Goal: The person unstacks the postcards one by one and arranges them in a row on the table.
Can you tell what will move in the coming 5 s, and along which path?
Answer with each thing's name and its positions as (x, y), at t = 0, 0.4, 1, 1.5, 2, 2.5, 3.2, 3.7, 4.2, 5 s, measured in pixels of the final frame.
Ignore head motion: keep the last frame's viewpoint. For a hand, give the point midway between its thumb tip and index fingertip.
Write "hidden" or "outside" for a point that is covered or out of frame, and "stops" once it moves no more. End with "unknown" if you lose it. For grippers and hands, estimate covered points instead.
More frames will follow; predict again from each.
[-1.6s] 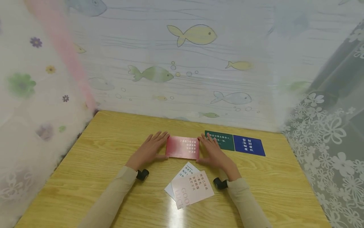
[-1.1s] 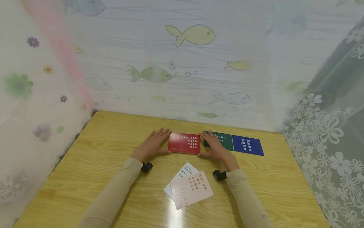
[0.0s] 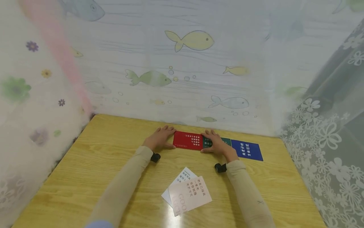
pink Good Luck postcard: (190, 196) (190, 196) (190, 196) (190, 196) (190, 196) (190, 196) (190, 197) (187, 199) (186, 198) (184, 201)
left hand: (174, 139) (173, 139) (173, 139) (172, 140) (172, 139) (176, 157) (174, 198) (172, 202) (169, 200) (167, 202)
right hand: (200, 142) (199, 143) (199, 143) (199, 143) (199, 139) (197, 157) (198, 192) (200, 196) (200, 196) (197, 201)

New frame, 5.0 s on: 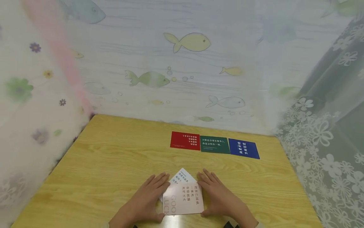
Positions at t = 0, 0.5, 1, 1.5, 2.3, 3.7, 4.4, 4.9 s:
pink Good Luck postcard: (183, 199) (180, 195) (177, 189) (175, 184) (169, 174) (164, 154) (160, 146) (158, 142)
left hand: (166, 199) (164, 196) (159, 189) (156, 185) (152, 174) (149, 153) (146, 145) (144, 140)
right hand: (196, 198) (194, 194) (192, 188) (190, 183) (184, 173) (177, 153) (173, 147) (170, 143)

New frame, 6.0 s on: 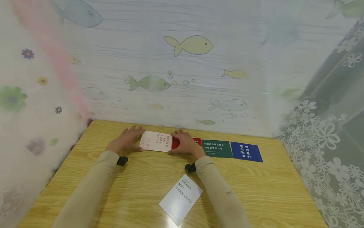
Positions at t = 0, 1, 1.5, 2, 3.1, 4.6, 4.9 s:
pale blue-white postcard: (181, 199) (181, 199) (181, 199) (181, 200) (181, 206) (180, 210) (181, 210)
left hand: (143, 140) (143, 141) (147, 153) (158, 182) (166, 208) stops
right hand: (167, 143) (169, 143) (178, 158) (182, 190) (194, 206) (195, 210) (195, 210)

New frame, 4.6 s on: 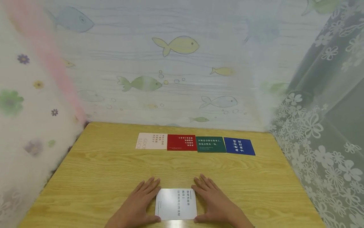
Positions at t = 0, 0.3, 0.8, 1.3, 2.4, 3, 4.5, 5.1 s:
pale blue-white postcard: (176, 204) (176, 204) (176, 205) (176, 205) (176, 198) (169, 190) (141, 162) (128, 148)
left hand: (161, 203) (160, 201) (160, 202) (160, 202) (157, 197) (151, 189) (124, 162) (113, 150)
right hand: (190, 203) (189, 203) (190, 204) (191, 205) (191, 196) (186, 189) (156, 161) (142, 147)

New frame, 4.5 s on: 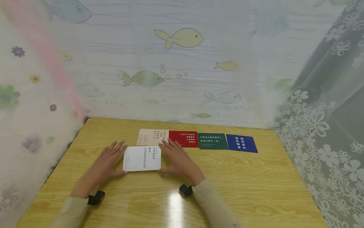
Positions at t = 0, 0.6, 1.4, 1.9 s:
pale blue-white postcard: (142, 158) (129, 144) (122, 136) (121, 135)
left hand: (125, 159) (114, 146) (108, 136) (107, 135)
right hand: (157, 157) (143, 143) (135, 137) (134, 136)

